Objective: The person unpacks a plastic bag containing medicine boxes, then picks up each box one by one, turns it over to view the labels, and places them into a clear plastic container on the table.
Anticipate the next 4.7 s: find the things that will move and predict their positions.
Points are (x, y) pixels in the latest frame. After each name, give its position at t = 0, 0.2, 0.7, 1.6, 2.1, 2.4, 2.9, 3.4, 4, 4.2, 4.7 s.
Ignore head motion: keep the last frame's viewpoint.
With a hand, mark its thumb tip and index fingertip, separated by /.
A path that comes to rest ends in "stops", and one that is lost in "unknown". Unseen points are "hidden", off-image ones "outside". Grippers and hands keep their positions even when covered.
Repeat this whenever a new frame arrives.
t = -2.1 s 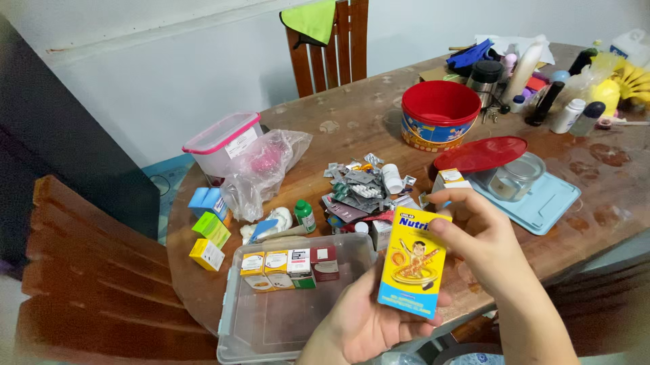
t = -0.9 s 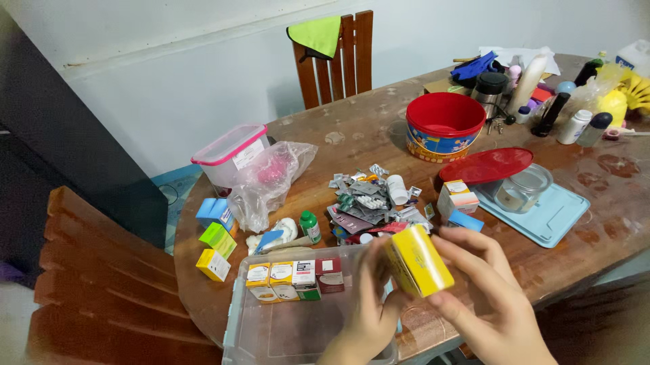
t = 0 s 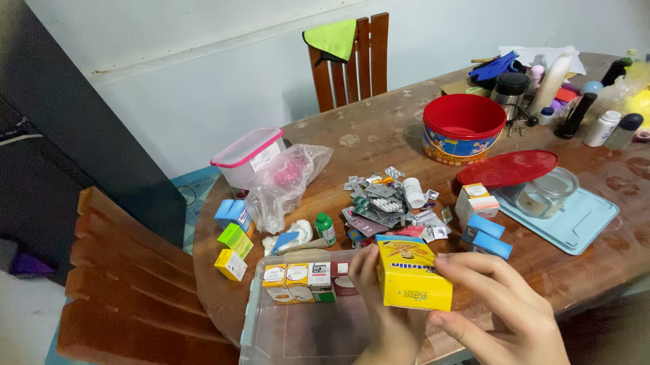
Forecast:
yellow Nutrilin box: (412, 274) (414, 275) (428, 279) (513, 304) (510, 304) (505, 305) (540, 340) (495, 313) (294, 283) (207, 265) (236, 268)
left hand: (422, 277)/(380, 250) (427, 281)/(383, 251) (439, 288)/(388, 254) (497, 310)/(456, 273) (494, 315)/(460, 271) (511, 325)/(461, 272) (524, 363)/(501, 296) (501, 352)/(477, 288) (280, 286)/(313, 270) (200, 297)/(216, 280) (187, 314)/(190, 304)
right hand: (435, 319)/(447, 266) (437, 320)/(447, 267) (449, 326)/(463, 271) (509, 326)/(537, 301) (560, 321)/(548, 298) (570, 309)/(553, 299) (533, 297)/(547, 266) (527, 283)/(530, 258) (304, 258)/(283, 224) (232, 253)/(218, 228) (251, 268)/(238, 255)

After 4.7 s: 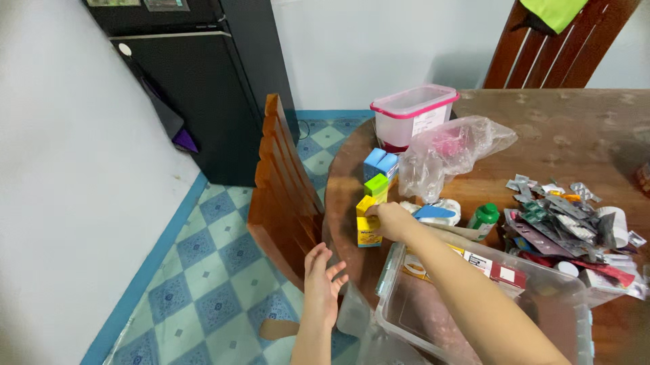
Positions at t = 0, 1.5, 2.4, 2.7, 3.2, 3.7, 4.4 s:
yellow Nutrilin box: (370, 229) (376, 241) stops
white Cetirizine box: (603, 288) (603, 288) (601, 305) (615, 326) outside outside outside
left hand: (324, 253)/(323, 244) outside outside outside outside/(616, 354) outside outside
right hand: (377, 234)/(367, 216) (617, 306)/(628, 278) (598, 318)/(613, 294) (617, 340)/(633, 314) outside outside outside

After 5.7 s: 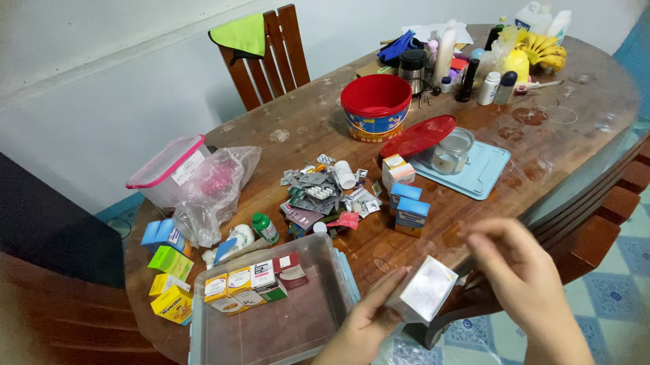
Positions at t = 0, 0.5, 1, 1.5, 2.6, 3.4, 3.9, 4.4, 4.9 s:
white Cetirizine box: (424, 291) (429, 291) (423, 263) (408, 256) (408, 251) (398, 249) (399, 251) (391, 258) (314, 286)
left hand: (402, 314)/(403, 273) (408, 315)/(413, 276) (413, 301)/(383, 254) (412, 296)/(347, 248) (412, 278)/(392, 243) (390, 267)/(377, 227) (391, 268)/(378, 230) (385, 274)/(370, 236) (324, 332)/(329, 322)
right hand: (469, 243)/(469, 227) (469, 244)/(465, 214) (474, 250)/(462, 221) (449, 238)/(444, 208) (416, 244)/(412, 226) (404, 255)/(409, 228) (404, 251)/(409, 229) (398, 256)/(401, 230) (357, 245)/(343, 234)

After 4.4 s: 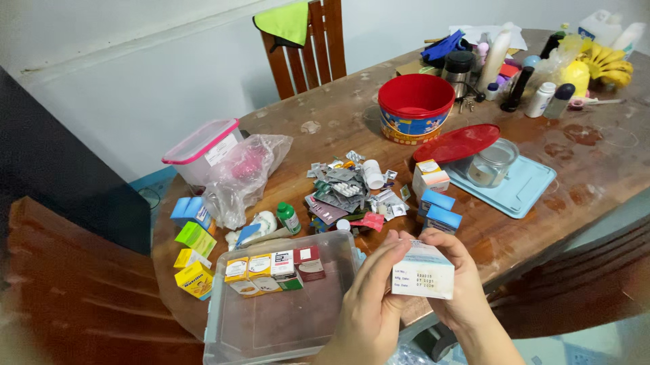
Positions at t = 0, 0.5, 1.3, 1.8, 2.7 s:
white Cetirizine box: (422, 271) (337, 288) (312, 264) (317, 258) (317, 258)
left hand: (410, 285)/(400, 245) (339, 334)/(346, 325) (240, 313)/(236, 299) (259, 310)/(255, 296) (356, 316)/(354, 301)
right hand: (423, 267)/(429, 240) (382, 250)/(368, 237) (348, 261)/(326, 238) (342, 249)/(339, 245) (444, 240)/(467, 210)

